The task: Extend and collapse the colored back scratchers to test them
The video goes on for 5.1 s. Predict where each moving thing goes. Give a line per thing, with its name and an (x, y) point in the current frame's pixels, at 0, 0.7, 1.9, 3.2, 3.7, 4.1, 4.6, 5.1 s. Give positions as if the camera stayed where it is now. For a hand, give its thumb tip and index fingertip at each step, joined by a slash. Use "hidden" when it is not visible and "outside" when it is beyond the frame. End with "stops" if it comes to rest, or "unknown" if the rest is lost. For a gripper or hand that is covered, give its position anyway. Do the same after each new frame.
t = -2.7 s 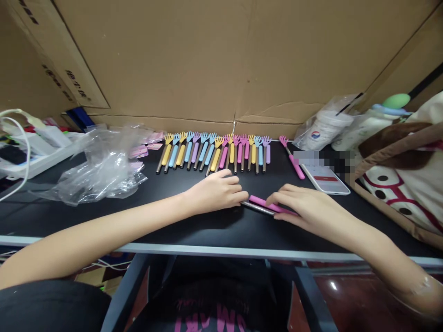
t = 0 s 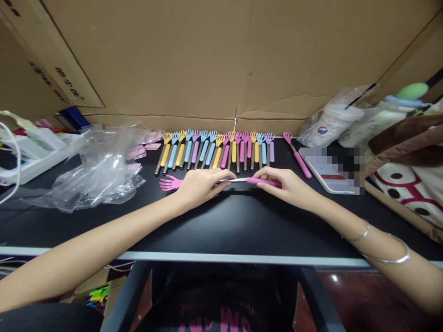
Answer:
pink back scratcher with metal shaft: (204, 182) (202, 180) (205, 182) (211, 174) (211, 175) (215, 182) (211, 175) (210, 178)
left hand: (229, 183)/(232, 179) (230, 185)/(233, 180) (229, 185)/(229, 182) (222, 178)/(222, 172) (222, 180)/(222, 175) (225, 185)/(227, 186) (224, 180)/(222, 174) (226, 183)/(224, 178)

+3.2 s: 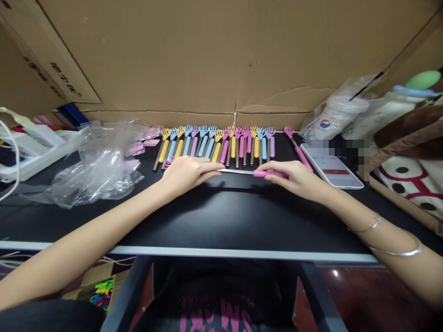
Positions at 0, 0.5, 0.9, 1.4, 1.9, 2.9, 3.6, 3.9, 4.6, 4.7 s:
pink back scratcher with metal shaft: (210, 169) (210, 170) (213, 177) (209, 170) (209, 173) (209, 175) (214, 182) (213, 180) stops
pink handle sleeve: (271, 174) (270, 176) (271, 175) (269, 175) (268, 179) (266, 184) (266, 181) (266, 180) (266, 185) (265, 184)
left hand: (221, 173)/(220, 167) (221, 175)/(221, 170) (224, 181)/(226, 181) (222, 174)/(221, 169) (224, 178)/(223, 173) (225, 180)/(224, 174) (229, 185)/(230, 186) (228, 182)/(229, 180) (228, 183)/(228, 176) (229, 183)/(228, 176)
right hand: (264, 177)/(256, 174) (262, 180)/(256, 176) (264, 179)/(258, 174) (261, 178)/(252, 174) (258, 183)/(252, 179) (256, 185)/(251, 187) (256, 185)/(254, 180) (256, 183)/(254, 178) (254, 186)/(252, 192) (254, 186)/(251, 189)

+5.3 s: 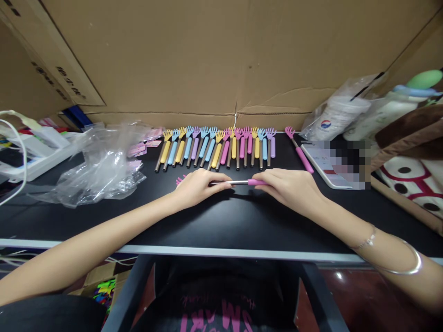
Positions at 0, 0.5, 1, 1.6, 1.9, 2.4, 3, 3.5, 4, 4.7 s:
pink back scratcher with metal shaft: (215, 184) (212, 181) (213, 182) (216, 184) (216, 181) (216, 181) (218, 187) (217, 180) (217, 174) (219, 177)
left hand: (231, 186)/(232, 184) (231, 185)/(231, 179) (231, 187)/(232, 182) (231, 186)/(233, 186) (229, 183)/(234, 179) (230, 186)/(235, 180) (234, 188)/(240, 187) (224, 183)/(231, 178) (218, 175)/(218, 172) (221, 177)/(222, 175)
right hand: (255, 185)/(256, 180) (253, 189)/(249, 199) (252, 190)/(249, 190) (254, 186)/(251, 181) (255, 185)/(251, 180) (253, 187)/(252, 190) (255, 187)/(256, 181) (257, 182)/(255, 177) (261, 178)/(256, 174) (258, 183)/(256, 189)

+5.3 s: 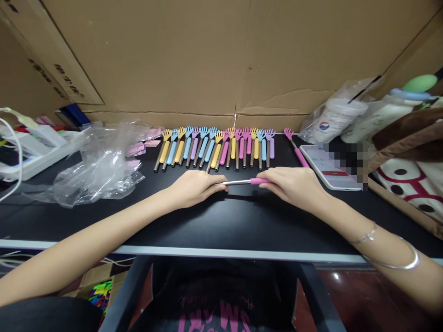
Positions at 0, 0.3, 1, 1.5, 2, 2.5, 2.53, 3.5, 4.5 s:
pink back scratcher with metal shaft: (220, 184) (220, 182) (219, 181) (219, 184) (220, 185) (219, 178) stops
left hand: (224, 186)/(222, 189) (224, 185)/(219, 187) (224, 183)/(218, 181) (225, 186)/(219, 185) (225, 188)/(218, 189) (223, 180)/(216, 179) (224, 180)/(215, 179) (219, 176)/(214, 172) (221, 177)/(217, 173)
right hand: (258, 185)/(261, 181) (258, 183)/(261, 179) (254, 185)/(257, 196) (257, 185)/(258, 184) (256, 185)/(261, 182) (256, 181)/(257, 179) (256, 181)/(256, 179) (260, 180)/(259, 176) (260, 183)/(261, 192)

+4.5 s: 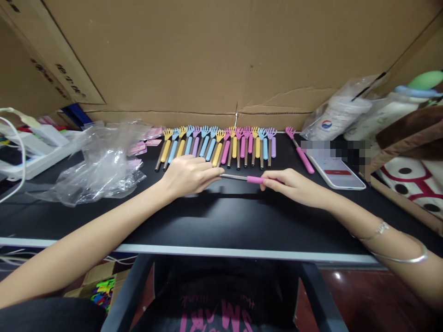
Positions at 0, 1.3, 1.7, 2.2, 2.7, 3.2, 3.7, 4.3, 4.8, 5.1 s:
left hand: (222, 176)/(219, 172) (225, 182)/(227, 183) (224, 179)/(224, 177) (226, 182)/(222, 178) (226, 182)/(224, 180) (226, 184)/(226, 187) (227, 181)/(226, 178) stops
right hand: (262, 182)/(263, 191) (263, 179)/(265, 177) (261, 181)/(262, 180) (259, 186)/(260, 193) (260, 185)/(264, 185) (261, 184)/(267, 181) (261, 183)/(263, 182) (259, 184)/(258, 185) (258, 187)/(258, 193) (259, 188)/(260, 200)

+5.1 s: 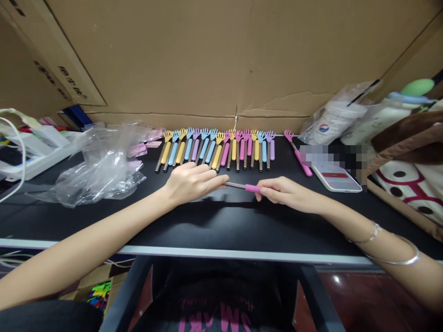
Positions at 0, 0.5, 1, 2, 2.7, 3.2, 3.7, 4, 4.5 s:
pink handle sleeve: (262, 191) (263, 188) (264, 187) (265, 186) (264, 185) (265, 189) (263, 185) (264, 185) (266, 180)
left hand: (226, 184)/(224, 179) (228, 186)/(227, 183) (227, 189)/(228, 187) (230, 189)/(229, 189) (227, 185)/(226, 181) (230, 187)/(226, 182) (227, 186)/(228, 184) (228, 187)/(228, 186) (225, 183)/(228, 179)
right hand: (257, 190)/(258, 202) (258, 190)/(261, 193) (259, 190)/(261, 187) (261, 188)/(262, 187) (259, 189)/(257, 190) (260, 190)/(259, 199) (257, 188)/(261, 188) (258, 187)/(262, 184) (261, 184)/(262, 180)

